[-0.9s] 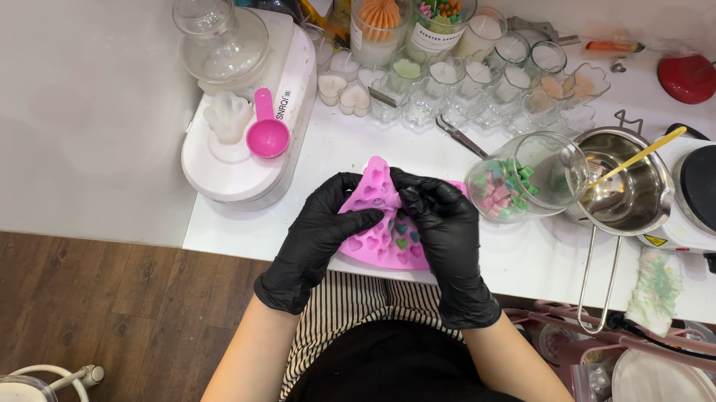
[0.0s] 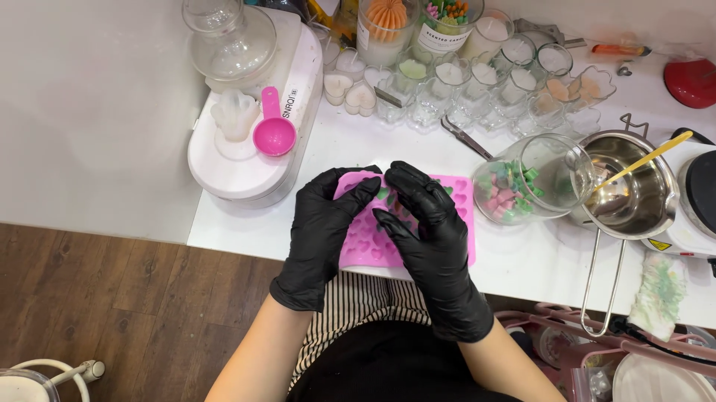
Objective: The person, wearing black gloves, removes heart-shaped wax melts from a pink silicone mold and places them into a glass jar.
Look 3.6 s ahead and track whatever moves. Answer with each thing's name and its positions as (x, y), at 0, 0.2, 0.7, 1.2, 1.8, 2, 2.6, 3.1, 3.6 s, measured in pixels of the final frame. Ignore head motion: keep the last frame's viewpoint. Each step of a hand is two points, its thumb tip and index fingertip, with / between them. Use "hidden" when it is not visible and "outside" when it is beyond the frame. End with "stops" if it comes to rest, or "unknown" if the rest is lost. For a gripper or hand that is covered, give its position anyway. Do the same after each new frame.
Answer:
green wax heart: (383, 194) (392, 196) (431, 189) hidden hidden hidden hidden hidden hidden
pink wax heart: hidden hidden hidden (373, 185) (370, 191) (370, 192) (386, 195) (390, 194) (471, 178)
left hand: (372, 188)/(375, 174) (375, 189)/(380, 176) (382, 187)/(386, 179) (369, 206)/(360, 168) (360, 204)/(357, 184) (356, 200)/(356, 185) (370, 199)/(373, 187) (368, 199)/(374, 185) (361, 198)/(370, 167)
right hand: (378, 216)/(393, 176) (381, 214)/(399, 176) (418, 198)/(423, 170) (559, 181)/(605, 150) (405, 206)/(408, 175) (385, 214)/(386, 174) (380, 208)/(392, 174) (380, 206)/(391, 174) (455, 185)/(469, 162)

